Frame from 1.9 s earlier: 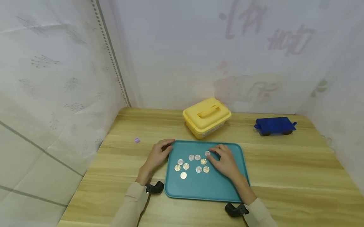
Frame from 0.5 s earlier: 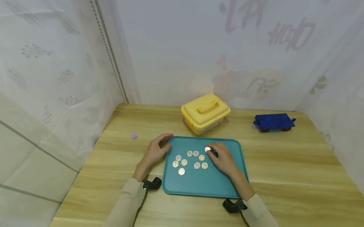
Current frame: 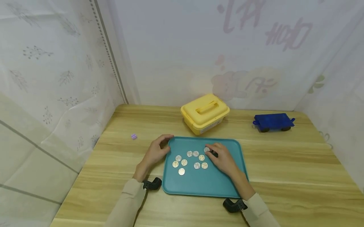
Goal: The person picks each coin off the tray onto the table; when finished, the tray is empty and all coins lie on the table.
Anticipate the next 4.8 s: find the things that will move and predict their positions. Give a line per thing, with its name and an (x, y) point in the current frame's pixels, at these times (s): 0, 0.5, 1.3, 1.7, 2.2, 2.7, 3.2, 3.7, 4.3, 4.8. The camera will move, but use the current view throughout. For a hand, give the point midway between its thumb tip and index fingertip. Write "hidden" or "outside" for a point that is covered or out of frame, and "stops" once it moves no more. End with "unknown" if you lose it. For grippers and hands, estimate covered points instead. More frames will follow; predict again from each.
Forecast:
silver coin: (206, 150) (208, 149) (208, 151) (217, 147) (250, 139) (252, 143) hidden hidden (253, 145) (253, 145)
right hand: (201, 150) (202, 151) (202, 153) (212, 146) (245, 138) (249, 142) (249, 143) (249, 140) (220, 150) (202, 168)

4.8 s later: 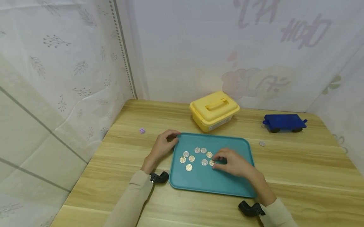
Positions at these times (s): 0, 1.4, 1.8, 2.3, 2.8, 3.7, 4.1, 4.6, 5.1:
gold-tinted coin: (212, 163) (215, 165) (224, 154) (252, 141) (271, 140) (272, 145) stops
right hand: (209, 165) (210, 168) (219, 157) (247, 142) (268, 140) (271, 144) (272, 143) (253, 138) (224, 147)

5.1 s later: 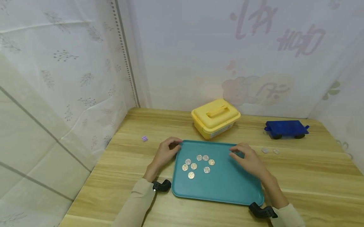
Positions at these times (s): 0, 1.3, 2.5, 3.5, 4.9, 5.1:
gold-tinted coin: (212, 162) (212, 159) (214, 161) (222, 155) (288, 150) (286, 151)
right hand: (226, 153) (208, 162) (208, 164) (217, 156) (288, 148) (285, 149)

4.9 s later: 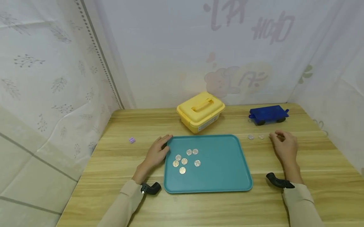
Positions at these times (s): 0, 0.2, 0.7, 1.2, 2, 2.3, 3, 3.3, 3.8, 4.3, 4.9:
silver coin: (197, 163) (197, 163) (197, 163) (197, 163) (197, 163) (197, 163) (197, 163) (197, 163) (201, 159) (200, 163) (216, 146)
right hand: (271, 133) (269, 135) (269, 136) (272, 134) (241, 131) (222, 140) (196, 164) (192, 166) (194, 164) (194, 166) (210, 149)

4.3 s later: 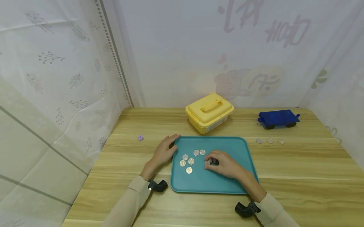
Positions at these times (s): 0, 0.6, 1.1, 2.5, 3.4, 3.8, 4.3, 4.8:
silver coin: (207, 163) (223, 148) (255, 137) (289, 142) (292, 141) stops
right hand: (201, 167) (218, 150) (252, 135) (291, 142) (293, 140) (293, 140) (280, 135) (246, 131)

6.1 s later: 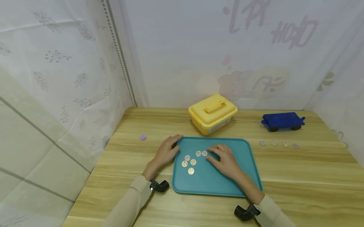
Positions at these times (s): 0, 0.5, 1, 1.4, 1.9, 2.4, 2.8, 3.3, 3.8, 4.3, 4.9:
silver coin: (205, 153) (207, 156) (208, 159) (208, 159) (208, 158) (210, 155) (210, 156) (216, 152) (243, 137) (275, 134) (297, 138)
right hand: (203, 155) (203, 157) (204, 160) (203, 160) (203, 159) (204, 157) (204, 159) (209, 154) (238, 137) (273, 133) (298, 137)

